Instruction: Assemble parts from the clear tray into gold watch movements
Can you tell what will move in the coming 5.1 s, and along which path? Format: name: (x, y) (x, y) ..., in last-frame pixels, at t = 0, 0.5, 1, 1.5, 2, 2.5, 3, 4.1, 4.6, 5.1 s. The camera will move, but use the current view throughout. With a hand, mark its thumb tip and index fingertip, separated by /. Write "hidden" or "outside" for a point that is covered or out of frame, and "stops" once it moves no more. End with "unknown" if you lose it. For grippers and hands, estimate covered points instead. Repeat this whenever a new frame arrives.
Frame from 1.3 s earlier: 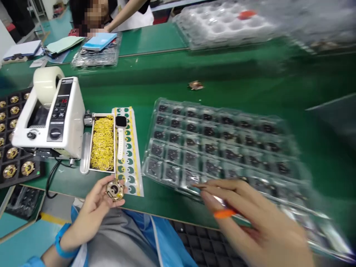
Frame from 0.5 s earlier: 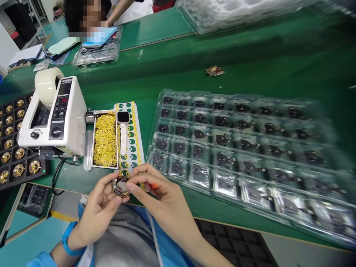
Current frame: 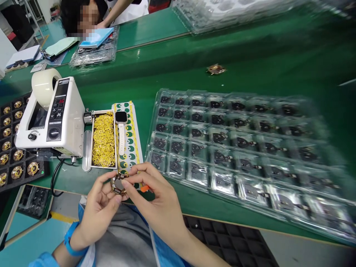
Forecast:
gold watch case: (120, 184) (116, 181) (110, 184) (114, 192) (115, 192) (116, 190) (116, 190) (111, 190) (119, 190) (129, 190)
orange plastic stick: (145, 188) (134, 191) (148, 216) (143, 207) (145, 207) (145, 205) (146, 208) (155, 199) (156, 194) (157, 190)
left hand: (122, 194)/(116, 173) (117, 181)/(111, 176) (112, 182)/(110, 186) (118, 189)/(114, 181) (119, 191)/(120, 183) (118, 193)/(122, 183) (118, 192)/(120, 186) (112, 189)/(119, 185) (45, 167)/(59, 164) (68, 172)/(70, 186)
right hand: (128, 179)/(124, 188) (122, 178)/(125, 174) (124, 192)/(121, 191) (123, 189)/(118, 188) (126, 192)/(120, 189) (126, 192)/(120, 189) (126, 192)/(120, 191) (121, 189)/(131, 211) unknown

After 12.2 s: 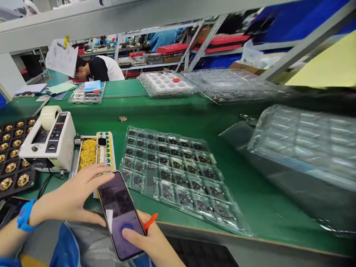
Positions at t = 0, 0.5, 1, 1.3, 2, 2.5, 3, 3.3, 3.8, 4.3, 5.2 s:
orange plastic stick: (149, 222) (138, 222) (140, 216) (134, 232) (133, 226) (139, 219) (133, 208) (128, 198) (134, 207) (134, 218) (134, 216)
smartphone: (121, 216) (116, 200) (106, 193) (106, 195) (104, 192) (106, 197) (107, 199) (110, 202) (102, 193) (104, 197) (103, 197)
left hand: (108, 226)/(120, 179) (99, 183)/(110, 182) (90, 183)/(101, 181) (88, 186)/(99, 183) (88, 183)/(102, 181) (89, 191)/(103, 186) (90, 196)/(106, 189) (94, 201)/(108, 191) (84, 188)/(98, 182) (85, 194)/(98, 186) (83, 194)/(100, 187)
right hand: (121, 229)/(114, 218) (121, 209)/(109, 205) (123, 239)/(111, 233) (120, 224)/(110, 222) (118, 225)/(108, 223) (124, 215)/(113, 202) (120, 199)/(114, 190) (117, 188)/(110, 177) (115, 224)/(106, 224) (121, 205)/(113, 202) (127, 200)/(114, 198)

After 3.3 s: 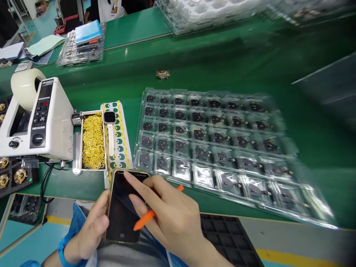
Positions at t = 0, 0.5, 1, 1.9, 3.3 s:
orange plastic stick: (157, 209) (162, 212) (168, 235) (166, 228) (160, 240)
smartphone: (126, 206) (114, 193) (117, 200) (116, 202) (112, 204)
left hand: (105, 211)/(121, 187) (88, 193)/(107, 176) (91, 202)/(108, 182) (89, 202)/(111, 184) (83, 200)/(106, 184)
right hand: (137, 193)/(124, 174) (139, 242)/(123, 230) (144, 214)/(131, 206) (151, 201)/(132, 200) (143, 213)/(128, 197)

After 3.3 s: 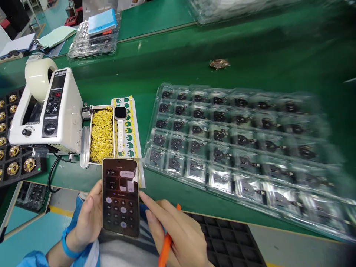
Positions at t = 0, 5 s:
left hand: (91, 191)/(115, 178) outside

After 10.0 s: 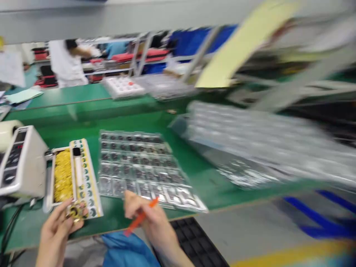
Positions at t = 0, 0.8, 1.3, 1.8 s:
gold watch case: (75, 212) (76, 221) (75, 222) (76, 225)
orange plastic stick: (141, 217) (106, 223) (108, 247) (127, 246)
left hand: (73, 215)/(72, 201) (75, 227)/(78, 205) (80, 220)/(78, 210) (84, 217)/(79, 219)
right hand: (140, 206)/(122, 224) (108, 224)/(96, 229) (108, 260)/(92, 255) (109, 238)/(100, 244)

